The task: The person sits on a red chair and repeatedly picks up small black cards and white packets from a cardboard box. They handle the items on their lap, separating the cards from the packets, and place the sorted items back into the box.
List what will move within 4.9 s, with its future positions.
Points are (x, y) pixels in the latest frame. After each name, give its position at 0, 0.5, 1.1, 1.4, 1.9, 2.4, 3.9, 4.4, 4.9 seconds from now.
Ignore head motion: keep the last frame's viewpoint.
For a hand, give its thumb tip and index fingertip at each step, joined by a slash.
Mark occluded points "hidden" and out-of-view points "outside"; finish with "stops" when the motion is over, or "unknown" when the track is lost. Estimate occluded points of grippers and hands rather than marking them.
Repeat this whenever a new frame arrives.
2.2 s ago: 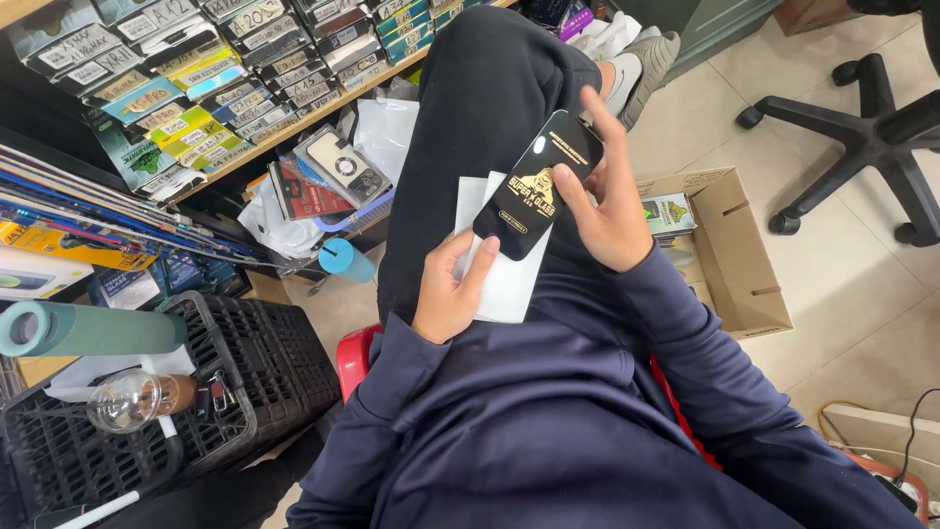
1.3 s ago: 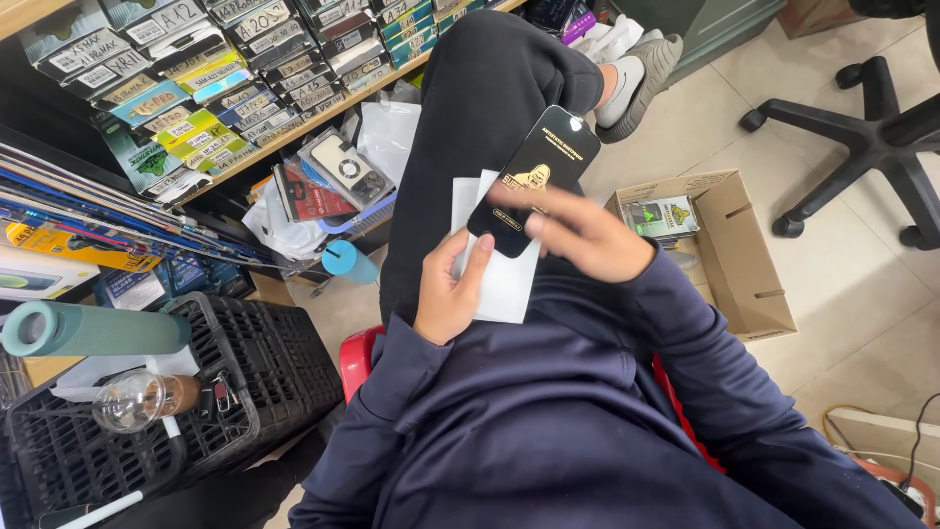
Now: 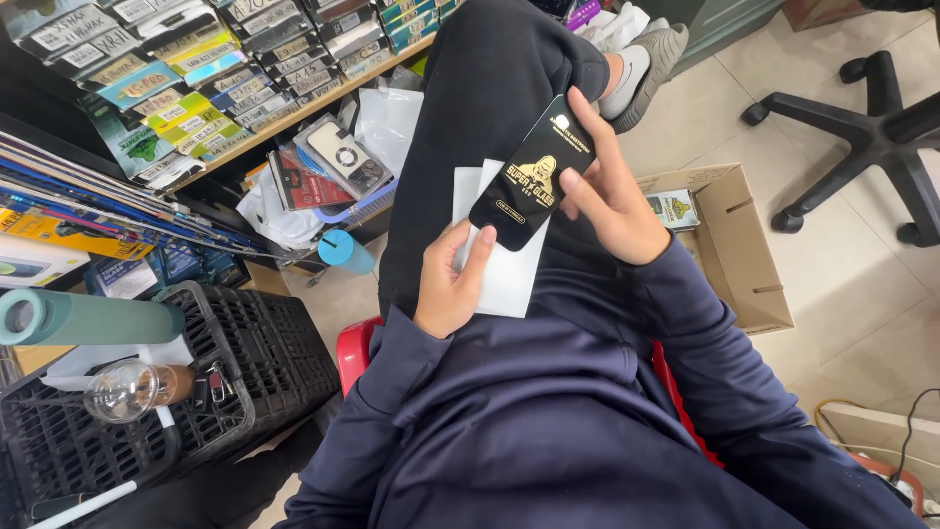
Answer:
black screen protector with gold logo: (536, 173) (540, 176) (538, 172) (540, 175) (529, 168) (519, 156) (534, 170) (543, 171) (560, 187)
left hand: (483, 232)/(491, 255) (494, 234)/(462, 264) (488, 230)/(487, 262) (488, 232)/(488, 264) (484, 229)/(462, 261) (471, 224)/(483, 246) (488, 231)/(461, 263) (492, 233)/(496, 249) (486, 231)/(498, 251)
right hand: (571, 173)/(577, 96) (568, 167)/(577, 93) (554, 203)/(532, 163) (562, 179)/(549, 113) (564, 176)/(573, 99) (547, 213)/(511, 183) (545, 189)/(546, 118) (574, 165)/(593, 91) (556, 189)/(548, 195)

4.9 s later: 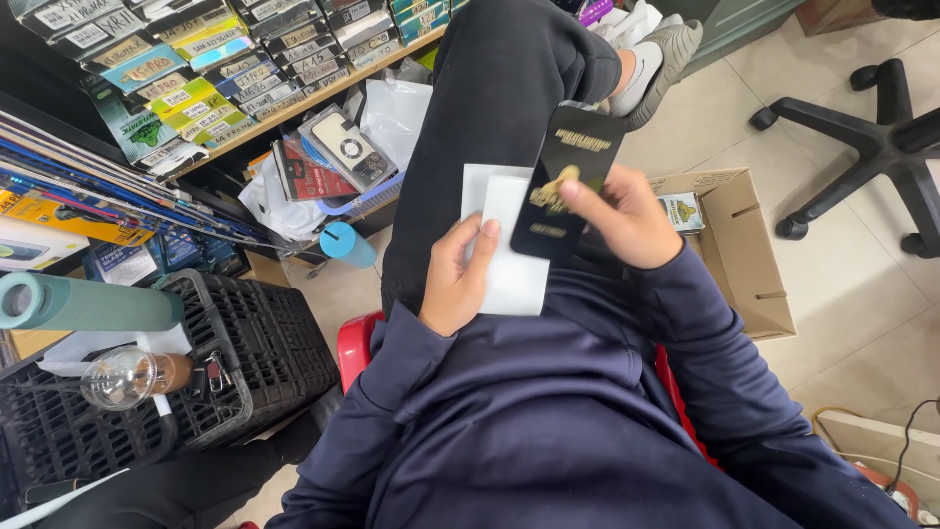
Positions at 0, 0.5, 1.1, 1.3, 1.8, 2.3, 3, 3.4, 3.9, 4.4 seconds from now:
black screen protector with gold logo: (567, 184) (631, 126) (578, 161) (585, 153) (573, 159) (573, 146) hidden hidden hidden hidden
white paper sleeve: (514, 248) (528, 249) (534, 251) (538, 241) (536, 239) (542, 215) (708, 173) (689, 291) (687, 303) hidden
white paper sleeve: (474, 198) (482, 200) (488, 203) (487, 202) (487, 200) (487, 201) (499, 230) (502, 233) (502, 240) (508, 240)
left hand: (491, 226)/(503, 247) (509, 232)/(509, 247) (515, 234)/(520, 246) (516, 238)/(519, 245) (513, 235)/(519, 241) (510, 234)/(518, 229) (510, 230)/(528, 212) (506, 230)/(527, 211) (509, 237)/(532, 225) (509, 239)/(527, 224)
right hand: (563, 186)/(554, 192) (629, 143)/(614, 117) (585, 172)/(573, 178) (588, 153)/(579, 155) (573, 171)/(610, 91) (575, 172)/(600, 103) (755, 164)/(765, 140) (717, 284)/(724, 275) (709, 308)/(713, 299) (701, 201)/(711, 194)

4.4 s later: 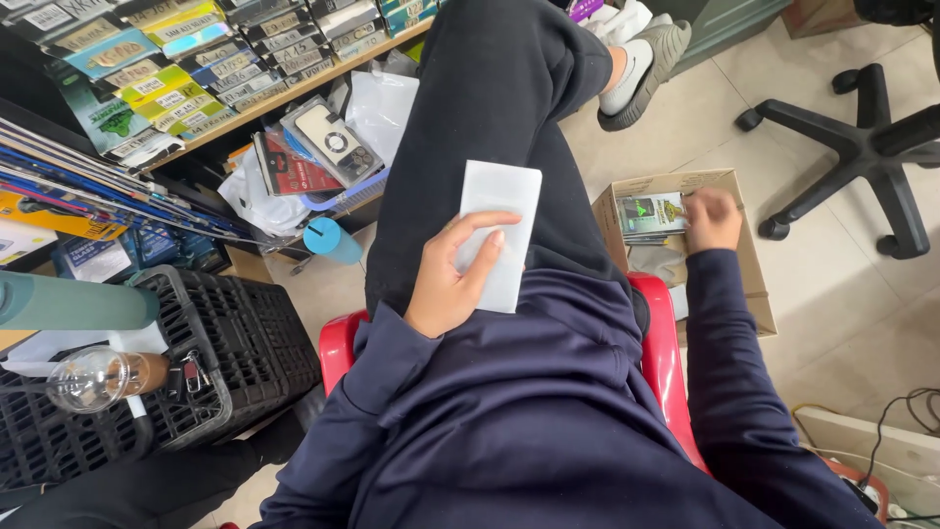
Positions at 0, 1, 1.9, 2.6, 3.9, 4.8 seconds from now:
white paper sleeve: (496, 237) (512, 242) (530, 241) (503, 231) (495, 262) (491, 257)
black screen protector with gold logo: hidden hidden (572, 178) (585, 157) (544, 171) (533, 166)
left hand: (497, 235)/(516, 220) (518, 252)/(532, 221) (522, 254)/(536, 226) (504, 233)/(501, 193) (486, 234)/(493, 240) (479, 229)/(485, 238)
right hand: (689, 198)/(698, 192) (543, 173)/(533, 176) (594, 141)/(583, 147) (635, 116)/(618, 143) (551, 198)/(519, 169) (557, 210)/(524, 188)

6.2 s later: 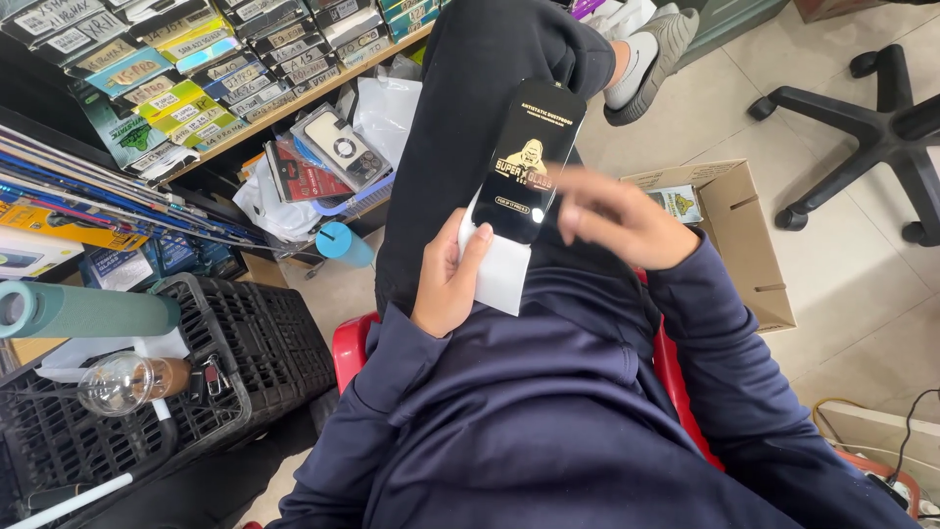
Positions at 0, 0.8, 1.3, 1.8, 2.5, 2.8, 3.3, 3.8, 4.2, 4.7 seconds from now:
white paper sleeve: (498, 257) (505, 261) (510, 267) (509, 266) (517, 257) (517, 260) (514, 254) (524, 242) (531, 235) (575, 207)
black screen protector with gold logo: (529, 162) (545, 170) (551, 181) (557, 178) (595, 151) (621, 130) (581, 160) (579, 172) (584, 157) (636, 136)
left hand: (480, 232)/(493, 234) (494, 232)/(483, 257) (495, 243)/(500, 255) (497, 242)/(501, 254) (497, 241)/(504, 265) (506, 238)/(514, 253) (483, 232)/(501, 249) (503, 237)/(512, 240) (521, 232)/(508, 256) (564, 204)/(556, 224)
right hand: (566, 213)/(534, 174) (569, 170)/(603, 82) (586, 163)/(583, 99) (567, 175)/(563, 116) (620, 143)/(605, 143) (644, 144)/(632, 120) (589, 173)/(581, 159) (577, 183)/(572, 159) (582, 174)/(595, 121) (632, 158)/(676, 72)

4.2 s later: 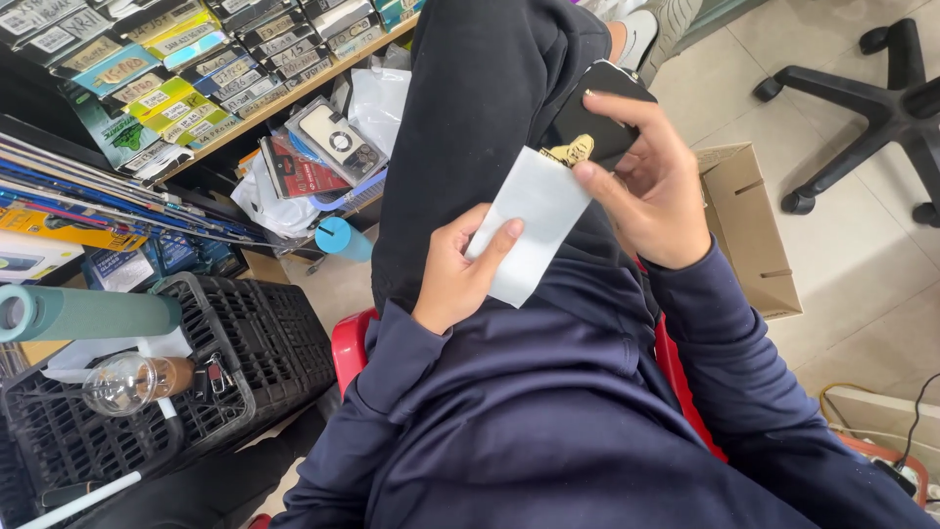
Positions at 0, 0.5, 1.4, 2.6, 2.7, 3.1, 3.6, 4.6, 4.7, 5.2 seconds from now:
white paper sleeve: (527, 226) (571, 196) (705, 261) hidden hidden hidden hidden hidden hidden hidden
black screen protector with gold logo: (580, 144) (634, 121) hidden hidden hidden hidden hidden hidden hidden hidden
stack of white sleeves: hidden hidden (725, 260) (709, 251) (707, 252) (698, 258) (726, 236) (597, 199) (578, 191) (535, 180)
left hand: (516, 224)/(505, 249) (561, 194)/(553, 214) (605, 158)/(611, 156) (598, 176)/(607, 167) (596, 174)/(607, 165) (598, 174)/(605, 166) (603, 176)/(611, 172) (658, 192)/(669, 203) (649, 178)/(661, 189) (641, 168)/(653, 174)
right hand: (578, 162)/(590, 107) (630, 145)/(675, 52) (734, 256)/(747, 248) (643, 300)/(683, 285) (640, 302)/(682, 286) (636, 309)/(683, 297) (676, 280)/(699, 262) (671, 234)/(681, 229) (653, 275)/(674, 270) (648, 292)/(682, 279)

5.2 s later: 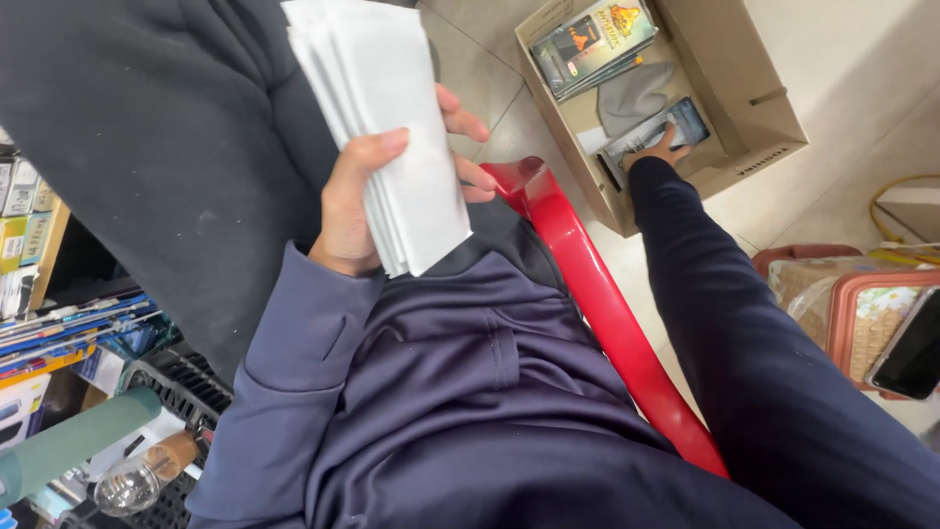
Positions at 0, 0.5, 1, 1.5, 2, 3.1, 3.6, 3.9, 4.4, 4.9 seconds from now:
stack of white sleeves: (382, 132) (378, 127) (375, 131) (375, 131) (383, 137) outside (114, 298) (118, 287) (104, 282) (80, 297)
black and silver screen protector box: (655, 141) (655, 141) (661, 138) (666, 148) (680, 150) (159, 120) outside outside outside outside
left hand: (400, 140)/(456, 111) (396, 132)/(450, 106) (384, 127)/(444, 103) (378, 123)/(444, 101) (364, 119)/(442, 80) (298, 425)/(191, 319) outside outside outside outside
right hand: (629, 158)/(670, 124) (631, 182)/(621, 143) (652, 157)/(678, 115) (634, 165)/(632, 138) (643, 161)/(644, 154) outside (237, 281)/(38, 143) (254, 346)/(70, 242) (271, 413)/(114, 291) (227, 384)/(76, 263)

